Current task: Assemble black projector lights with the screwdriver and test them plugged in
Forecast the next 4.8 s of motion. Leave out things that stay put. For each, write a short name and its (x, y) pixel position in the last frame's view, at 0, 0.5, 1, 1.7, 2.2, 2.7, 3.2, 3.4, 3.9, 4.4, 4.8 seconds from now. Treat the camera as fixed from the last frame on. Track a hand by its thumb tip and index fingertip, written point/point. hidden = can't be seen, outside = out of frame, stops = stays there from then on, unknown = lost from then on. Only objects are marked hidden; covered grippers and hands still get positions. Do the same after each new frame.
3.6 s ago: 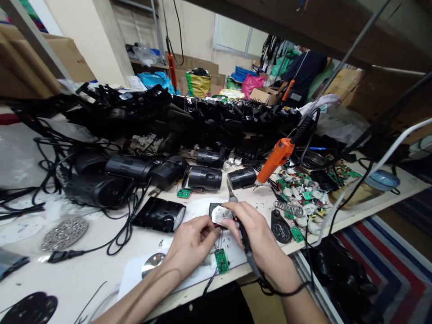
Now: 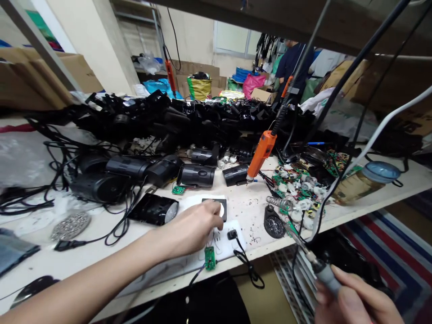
soldering iron: hidden (295, 267) (268, 254) (241, 249) (238, 247) (237, 247) (245, 254) (249, 253) (254, 254) stops
left hand: (210, 226)/(221, 234) (213, 225)/(214, 229) (212, 223)/(211, 223) (206, 225)/(202, 235) (205, 225)/(203, 234) (203, 226)/(203, 235) (205, 227)/(204, 234) (208, 225)/(206, 227) (208, 226)/(208, 227) (212, 224)/(213, 222) (208, 222)/(209, 228)

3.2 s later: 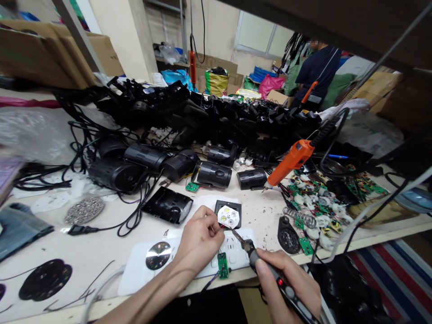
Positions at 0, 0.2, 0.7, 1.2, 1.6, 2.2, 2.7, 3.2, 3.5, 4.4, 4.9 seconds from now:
soldering iron: (271, 273) (277, 273) (283, 276) (282, 274) (280, 272) (269, 267) (265, 263) (263, 262) (264, 261) hidden hidden
left hand: (219, 231)/(219, 239) (224, 231)/(222, 232) (226, 233)/(224, 233) (229, 230)/(228, 227) (224, 227)/(224, 233) (221, 228)/(222, 235) (220, 228)/(223, 236) (220, 228)/(223, 236) (220, 229)/(222, 237) (222, 229)/(225, 236) (224, 227)/(226, 232)
right hand: (260, 262)/(256, 255) (267, 263)/(263, 256) (272, 263)/(268, 255) (270, 261)/(267, 254) (268, 261)/(265, 253) (256, 256)/(253, 250) (253, 254)/(250, 246) (253, 251)/(249, 245) (253, 250)/(249, 245) unknown

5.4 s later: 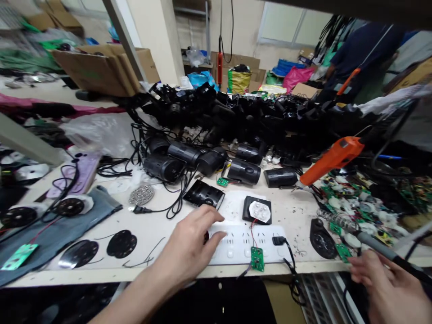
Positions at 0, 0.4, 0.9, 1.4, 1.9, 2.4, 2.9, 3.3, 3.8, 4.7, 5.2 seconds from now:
soldering iron: (378, 247) (388, 250) stops
orange electric screwdriver: (331, 160) (331, 160) (329, 158) (350, 192) (390, 209) (423, 220) outside outside outside (403, 194) (375, 173)
black pattern disc: (205, 238) (198, 235) (199, 233) (226, 222) (263, 208) (300, 202) (302, 203) (291, 201) (285, 204) (270, 189) (260, 207)
left hand: (222, 232)/(225, 225) (199, 255)/(208, 230) (201, 239)/(207, 223) unknown
right hand: (354, 246)/(358, 251) (330, 224)/(336, 223) (309, 158)/(322, 154) (319, 179)/(325, 180) (338, 187)/(345, 187) (355, 191)/(359, 191) (360, 194)/(362, 191) (373, 202)/(381, 195) (362, 203)/(374, 196) (373, 197)/(348, 178) outside/(327, 158)

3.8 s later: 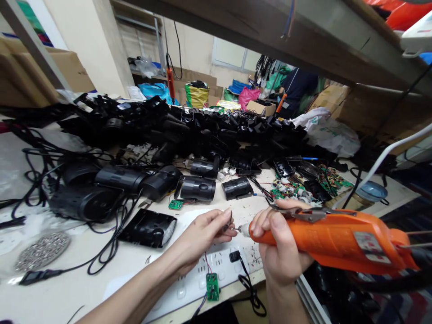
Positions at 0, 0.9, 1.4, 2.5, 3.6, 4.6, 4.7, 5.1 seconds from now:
orange electric screwdriver: (329, 238) (296, 202) (277, 190) (254, 190) (244, 186) (247, 174) stops
black pattern disc: (228, 222) (216, 209) (213, 227) stops
black projector housing half with lens: (148, 229) (148, 229) (148, 229) (148, 229) (148, 229) (150, 238) (149, 239) (154, 234)
left hand: (234, 210)/(232, 225) (229, 215)/(222, 212) (219, 237)/(220, 218) (218, 240)/(222, 226) (216, 240)/(218, 227) (147, 229)/(150, 224) (150, 227)/(147, 225) (156, 225)/(161, 220)
right hand: (275, 213)/(283, 205) (281, 207)/(271, 190) (307, 197)/(252, 175) (283, 192)/(231, 184) (274, 190)/(225, 184) (230, 242)/(224, 241) (230, 240)/(224, 239) (225, 235)/(223, 238)

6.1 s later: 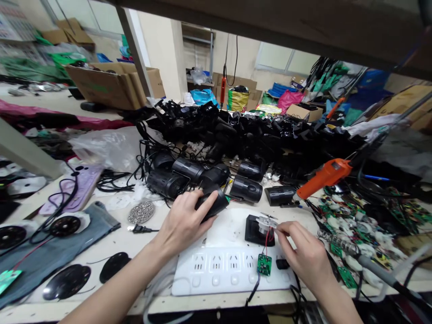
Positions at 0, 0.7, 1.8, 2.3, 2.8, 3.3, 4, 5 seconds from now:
white LED plate and motor module: (267, 225) (242, 234) (238, 244) (237, 245) (237, 239) (229, 233) (229, 238) (218, 230)
green circuit board with power cord: (265, 265) (256, 267) (262, 277) (260, 280) (261, 272) (253, 256) hidden (248, 242)
black pattern disc: (269, 217) (249, 222) (240, 228) (239, 230) (240, 224) hidden hidden hidden
black projector housing half with lens: (212, 204) (231, 247) (236, 260) (236, 260) (240, 255) (232, 251) (232, 256) (223, 237)
left hand: (212, 213)/(215, 192) (221, 221)/(243, 235) (227, 226)/(247, 246) (228, 226)/(246, 244) (228, 221)/(245, 234) (231, 214)/(239, 220) (229, 221)/(238, 227) (220, 214)/(217, 210)
right hand: (281, 232)/(276, 235) (258, 237)/(260, 239) (252, 243)/(252, 248) (251, 247)/(251, 252) (251, 240)/(251, 247) (254, 236)/(239, 225) (253, 243)/(236, 236) (254, 247)/(251, 243)

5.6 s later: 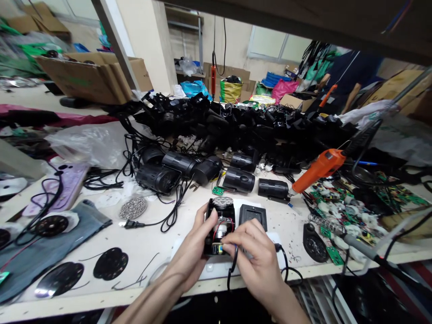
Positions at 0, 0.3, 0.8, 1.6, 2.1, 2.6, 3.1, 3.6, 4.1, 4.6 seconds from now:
white LED plate and motor module: (221, 226) (221, 226) (218, 225) (207, 217) (209, 220) (208, 219) (212, 220) (212, 217) stops
green circuit board with power cord: (218, 248) (216, 248) (214, 249) (212, 238) (217, 241) (217, 239) (220, 237) (218, 236) stops
black projector housing half with lens: (220, 229) (219, 229) (217, 228) (207, 216) (210, 220) (209, 219) (212, 218) (211, 217) stops
left hand: (219, 209)/(220, 201) (209, 207)/(221, 204) (213, 213)/(215, 199) (212, 234)/(196, 192) (211, 228)/(197, 194) (211, 232)/(198, 195) (215, 238)/(198, 196) (214, 230)/(203, 194) (213, 223)/(206, 196) (213, 228)/(200, 193)
right hand: (231, 241)/(222, 245) (228, 241)/(220, 243) (235, 244)/(217, 248) (232, 252)/(235, 240) (233, 241)/(224, 246) (236, 244)/(225, 244) (227, 237)/(224, 241) (235, 245)/(220, 233) (231, 242)/(224, 228) (240, 234)/(231, 230)

